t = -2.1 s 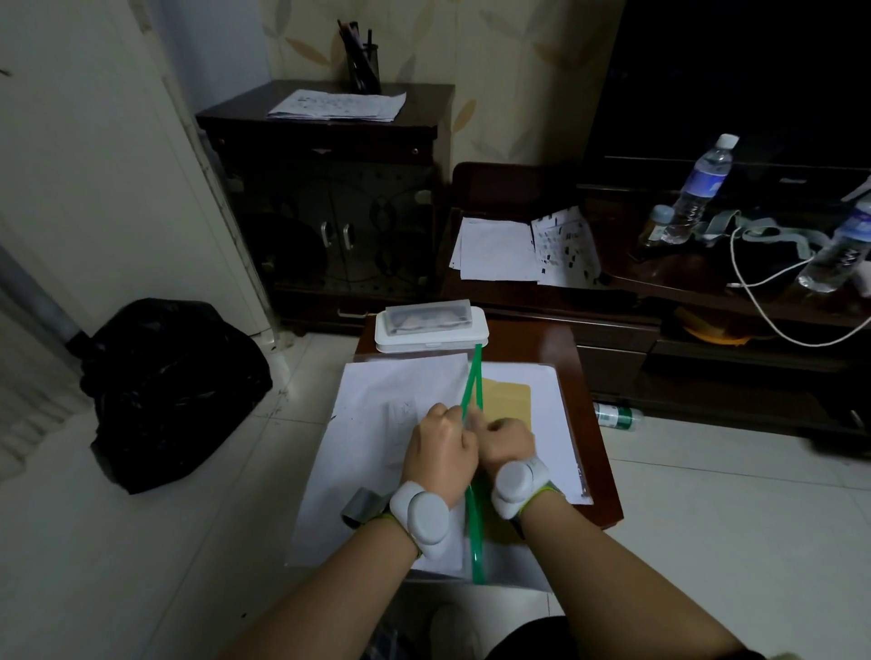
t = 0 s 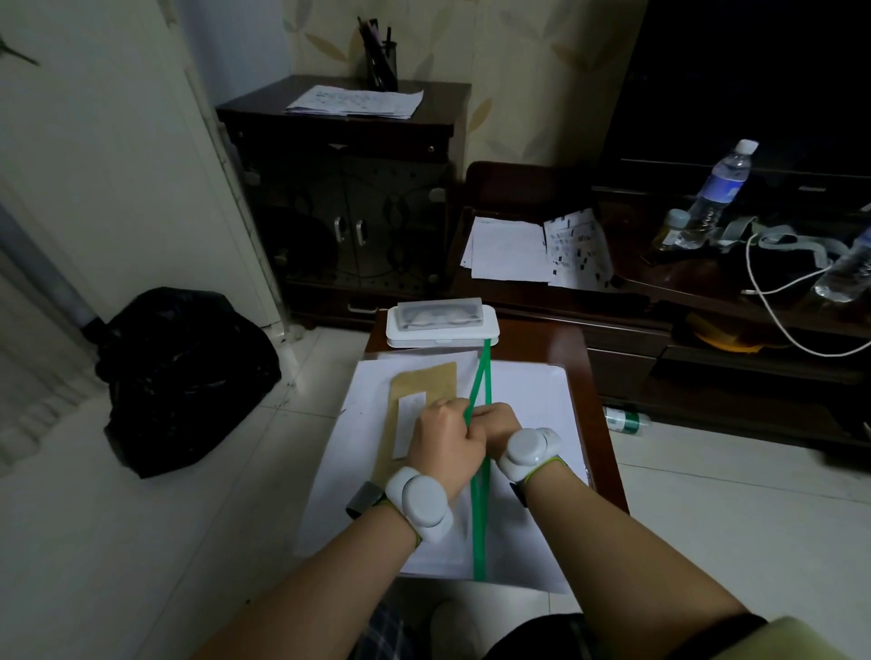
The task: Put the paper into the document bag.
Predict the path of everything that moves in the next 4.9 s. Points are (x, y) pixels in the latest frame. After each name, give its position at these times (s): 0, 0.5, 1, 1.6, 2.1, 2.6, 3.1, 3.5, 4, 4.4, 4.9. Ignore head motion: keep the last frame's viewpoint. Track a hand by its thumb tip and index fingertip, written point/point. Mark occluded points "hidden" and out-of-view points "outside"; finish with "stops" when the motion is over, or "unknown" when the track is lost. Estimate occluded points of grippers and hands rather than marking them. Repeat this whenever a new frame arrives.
brown paper envelope: (406, 430) (384, 441) (364, 451) stops
white paper sheet: (533, 456) (533, 456) (533, 456) (533, 456) (525, 472) (517, 472) (543, 462) (598, 470) (581, 480) (563, 472) (546, 470)
left hand: (467, 422)/(463, 431) (464, 408)/(450, 425) (457, 421)/(458, 430) (455, 427)/(457, 402) (455, 428)/(456, 402) (452, 429)/(453, 403) (455, 436)/(458, 421) (461, 435)/(461, 421) (460, 435)/(459, 450) (457, 432)/(454, 446) (454, 434)/(448, 445)

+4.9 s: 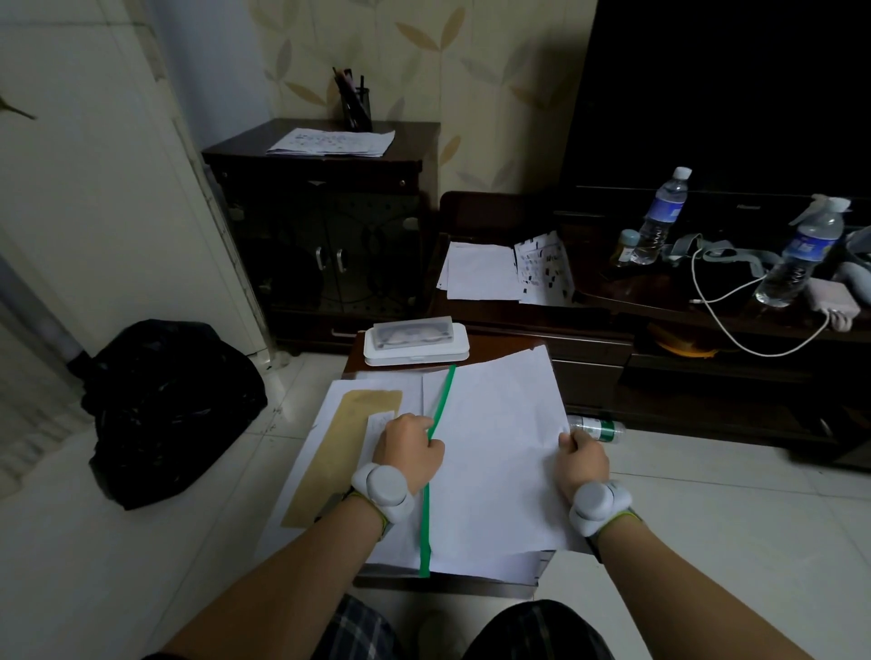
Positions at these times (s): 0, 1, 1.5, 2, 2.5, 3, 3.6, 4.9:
white paper sheet: (493, 459) (477, 464) (442, 457) (421, 459) (393, 462) (359, 463) (340, 465) (340, 465)
white paper sheet: hidden hidden (491, 424) (491, 424) (491, 424) (491, 424) (468, 459) (456, 470)
right hand: (568, 434)/(561, 445) (550, 443)/(545, 455) (506, 439)/(500, 457) (488, 442)/(493, 463) (461, 447)/(477, 457) (452, 463)/(446, 472) (488, 452)/(534, 440) (514, 426)/(509, 434)

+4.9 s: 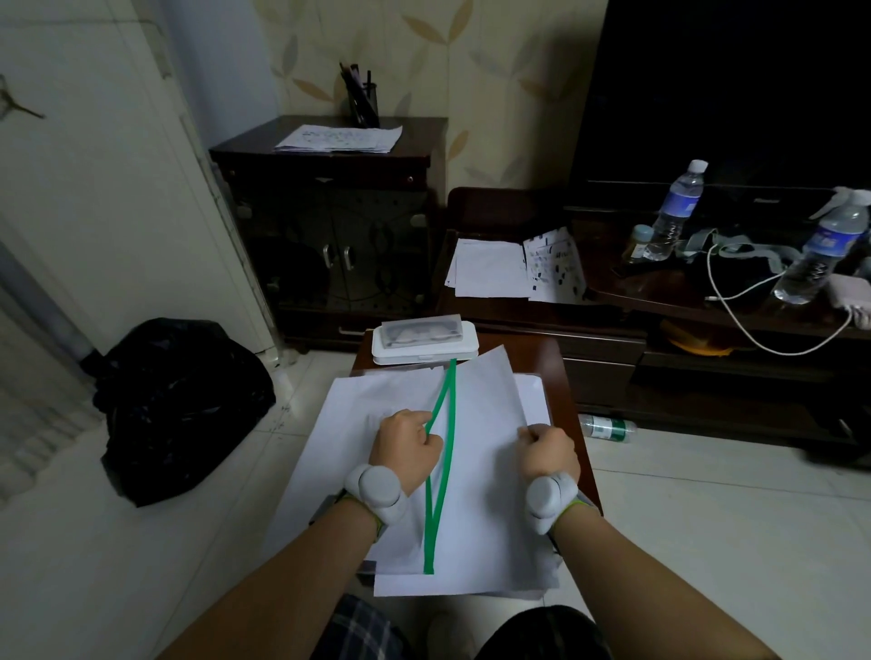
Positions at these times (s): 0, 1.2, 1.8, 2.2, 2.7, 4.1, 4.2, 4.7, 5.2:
white paper sheet: (470, 476) (529, 486) (500, 465) (495, 462) (484, 462) (423, 462) (419, 461) (399, 462) (379, 462)
left hand: (422, 435)/(429, 438) (422, 441)/(417, 449) (421, 442)/(415, 452) (422, 442)/(416, 451) (426, 440)/(420, 450) (442, 436)/(433, 444) (441, 435)/(432, 442) (445, 432)/(434, 444) (449, 433)/(437, 444)
right hand: (526, 427)/(520, 434) (599, 443)/(595, 447) (578, 427)/(573, 431) (577, 422)/(569, 428) (569, 429)/(563, 433) (491, 431)/(487, 438) (488, 432)/(485, 438) (466, 437)/(463, 459) (458, 455)/(462, 455)

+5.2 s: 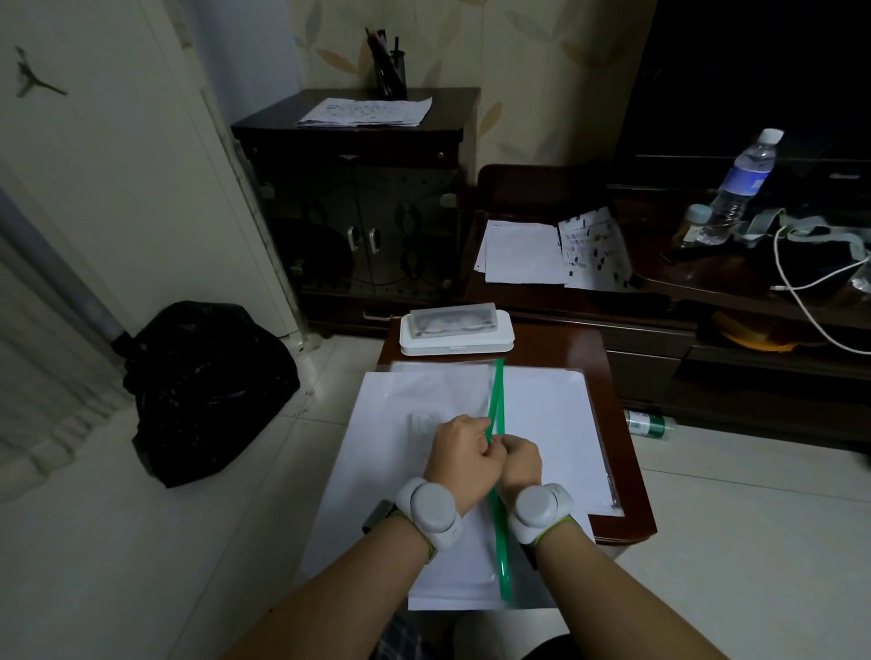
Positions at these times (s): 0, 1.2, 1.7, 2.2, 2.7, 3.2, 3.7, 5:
clear document bag with green zipper: (414, 476) (402, 473) (394, 473) (385, 479) (381, 479) (382, 483) (376, 484) (396, 487)
white paper sheet: (414, 474) (378, 483) (378, 483) (378, 483) (378, 483) (378, 483) (378, 483) hidden
white paper sheet: (547, 457) (512, 479) (516, 473) (557, 482) (594, 503) (541, 486) (533, 478) (507, 484)
left hand: (487, 437)/(475, 451) (469, 442)/(476, 444) (464, 444)/(470, 443) (463, 448)/(469, 428) (459, 452)/(462, 443) (457, 451)/(463, 429) (451, 454)/(459, 452) (467, 458)/(465, 468)
right hand: (494, 458)/(501, 461) (540, 453)/(557, 448) (565, 420)/(557, 420) (645, 447)/(639, 451) (670, 468)/(668, 482) (617, 447)/(613, 455) (613, 435)/(609, 444) (573, 451)/(564, 461)

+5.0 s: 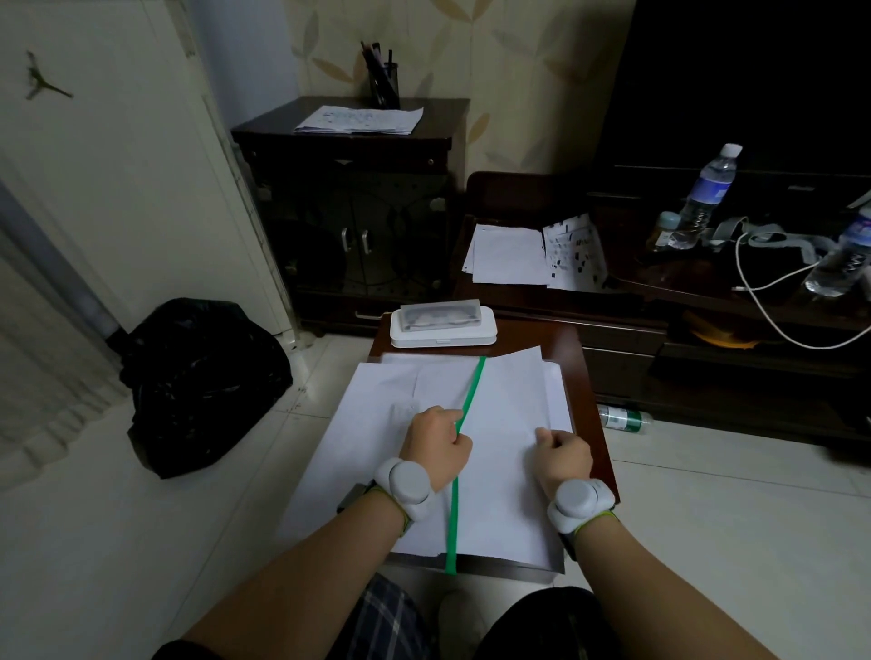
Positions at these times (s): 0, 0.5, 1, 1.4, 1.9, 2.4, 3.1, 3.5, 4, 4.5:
white paper sheet: (485, 456) (469, 456) (438, 454) (416, 451) (398, 451) (393, 454) (384, 453) stops
white paper sheet: hidden hidden (526, 422) (526, 422) (526, 422) (526, 422) (514, 436) (526, 441) (544, 441) (499, 438)
left hand: (449, 434)/(447, 441) (458, 430)/(449, 438) (461, 427)/(455, 439) (469, 424)/(459, 438) (467, 425)/(461, 438) (468, 422)/(460, 434) (459, 423)/(451, 430) stops
right hand: (545, 430)/(538, 439) (531, 434)/(526, 455) (498, 431)/(503, 452) (479, 433)/(487, 449) (476, 453)/(469, 453) (470, 439)/(468, 453) (509, 435)/(538, 436) (596, 432)/(591, 427) (630, 440)/(623, 435) (556, 429)/(550, 427)

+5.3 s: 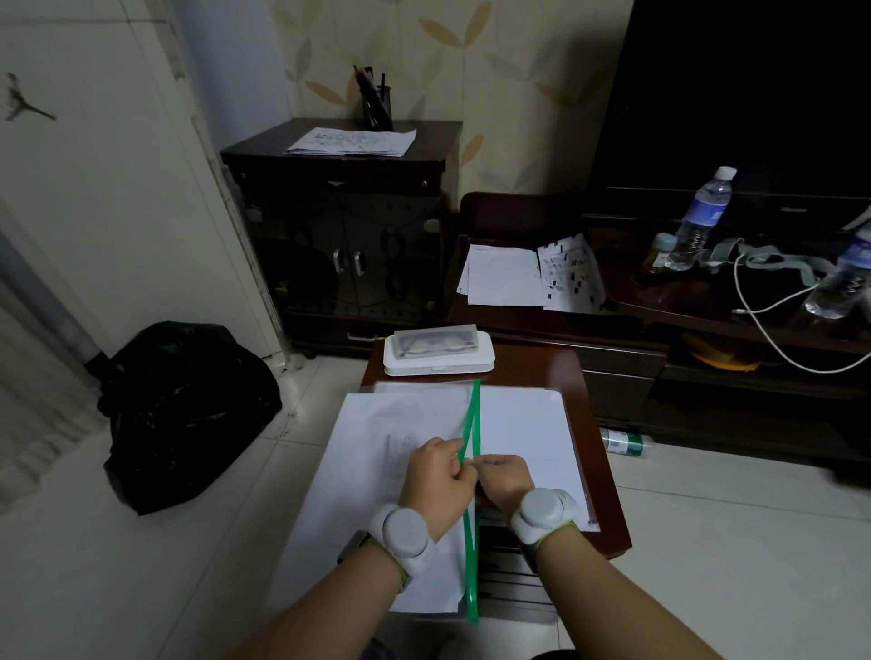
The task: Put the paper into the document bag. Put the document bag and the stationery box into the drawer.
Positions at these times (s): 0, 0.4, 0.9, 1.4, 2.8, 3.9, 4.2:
clear document bag with green zipper: (385, 497) (384, 497) (383, 504) (393, 508) (461, 430) (457, 454) (457, 454)
white paper sheet: (378, 497) (378, 497) (379, 504) (389, 508) (457, 427) (454, 451) (454, 451)
left hand: (462, 461)/(453, 477) (458, 463)/(451, 477) (451, 450)/(452, 451) (411, 473)/(316, 436) (462, 368)/(476, 363) (456, 561)/(466, 567) (455, 570)/(464, 565)
right hand: (463, 466)/(466, 474) (463, 482)/(455, 481) (497, 436)/(495, 452) (478, 456)/(480, 461) (509, 464)/(486, 505) (477, 583)/(470, 581) (470, 576)/(466, 568)

